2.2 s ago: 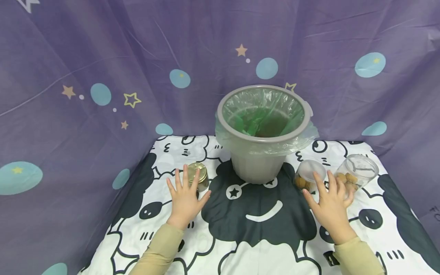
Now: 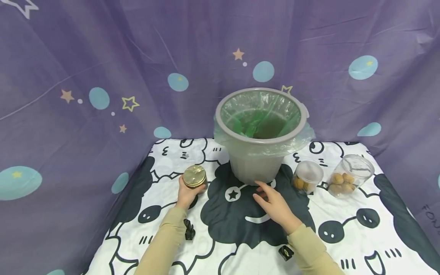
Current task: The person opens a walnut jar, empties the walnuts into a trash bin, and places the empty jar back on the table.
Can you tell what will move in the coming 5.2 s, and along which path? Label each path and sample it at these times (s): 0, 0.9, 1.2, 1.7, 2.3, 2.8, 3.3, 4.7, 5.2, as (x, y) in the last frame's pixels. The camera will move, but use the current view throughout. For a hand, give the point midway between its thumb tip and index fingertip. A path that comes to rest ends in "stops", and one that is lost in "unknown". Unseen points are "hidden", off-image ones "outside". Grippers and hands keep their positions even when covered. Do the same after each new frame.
small clear jar of walnuts: (196, 183) (200, 182) (205, 183) (217, 187) (226, 191) (231, 194) (235, 195) (238, 199) (238, 199)
gold metal lid: (194, 175) (199, 173) (205, 173) (217, 178) (230, 184) (238, 189) (244, 193) (247, 197) (247, 197)
left hand: (191, 180) (196, 178) (201, 178) (213, 181) (224, 187) (230, 192) (234, 194) (238, 198) (238, 197)
right hand: (249, 189) (244, 186) (244, 183) (237, 179) (234, 180) (234, 186) (235, 192) (236, 197) (236, 197)

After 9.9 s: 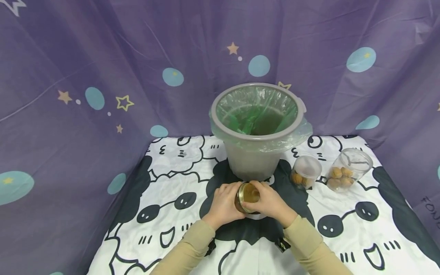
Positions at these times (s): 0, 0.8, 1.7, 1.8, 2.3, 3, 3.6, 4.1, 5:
right hand: (240, 194) (240, 202) (239, 201) (239, 202) (240, 197) (241, 196) (241, 203) (243, 192) (242, 202)

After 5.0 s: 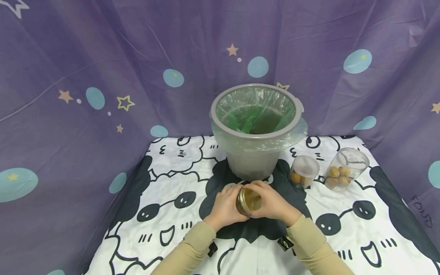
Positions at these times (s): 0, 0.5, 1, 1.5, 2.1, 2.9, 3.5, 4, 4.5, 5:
gold metal lid: (252, 200) (251, 200) (253, 200) (251, 201) (251, 198) (252, 200) (252, 205) (251, 203) (252, 202) (259, 194)
right hand: (241, 200) (241, 196) (241, 196) (241, 201) (241, 193) (242, 199) (243, 207) (240, 201) (240, 203) (249, 193)

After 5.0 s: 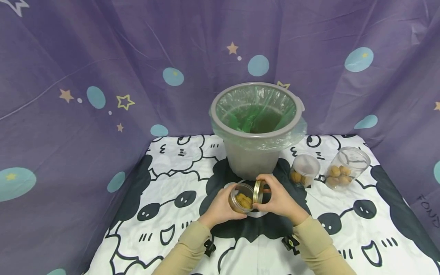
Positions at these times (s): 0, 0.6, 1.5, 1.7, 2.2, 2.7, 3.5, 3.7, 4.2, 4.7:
small clear jar of walnuts: (241, 199) (235, 196) (226, 194) (226, 194) (226, 195) (225, 195) (223, 194) stops
gold metal lid: (259, 193) (273, 191) (288, 199) (290, 200) (291, 204) stops
left hand: (239, 200) (232, 197) (221, 194) (221, 194) (221, 195) (221, 196) (219, 195) stops
right hand: (249, 192) (266, 190) (281, 199) (282, 199) (286, 203) (286, 204) (290, 188) (289, 183) (290, 150) (272, 135)

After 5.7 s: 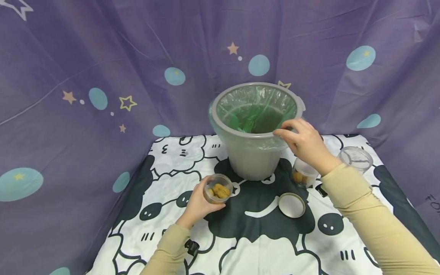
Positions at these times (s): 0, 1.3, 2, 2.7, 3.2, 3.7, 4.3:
small clear jar of walnuts: (218, 189) (201, 158) (201, 129) (210, 109) (219, 102) (224, 103) (225, 104)
left hand: (215, 190) (197, 158) (198, 132) (206, 111) (210, 103) (215, 102) (217, 103)

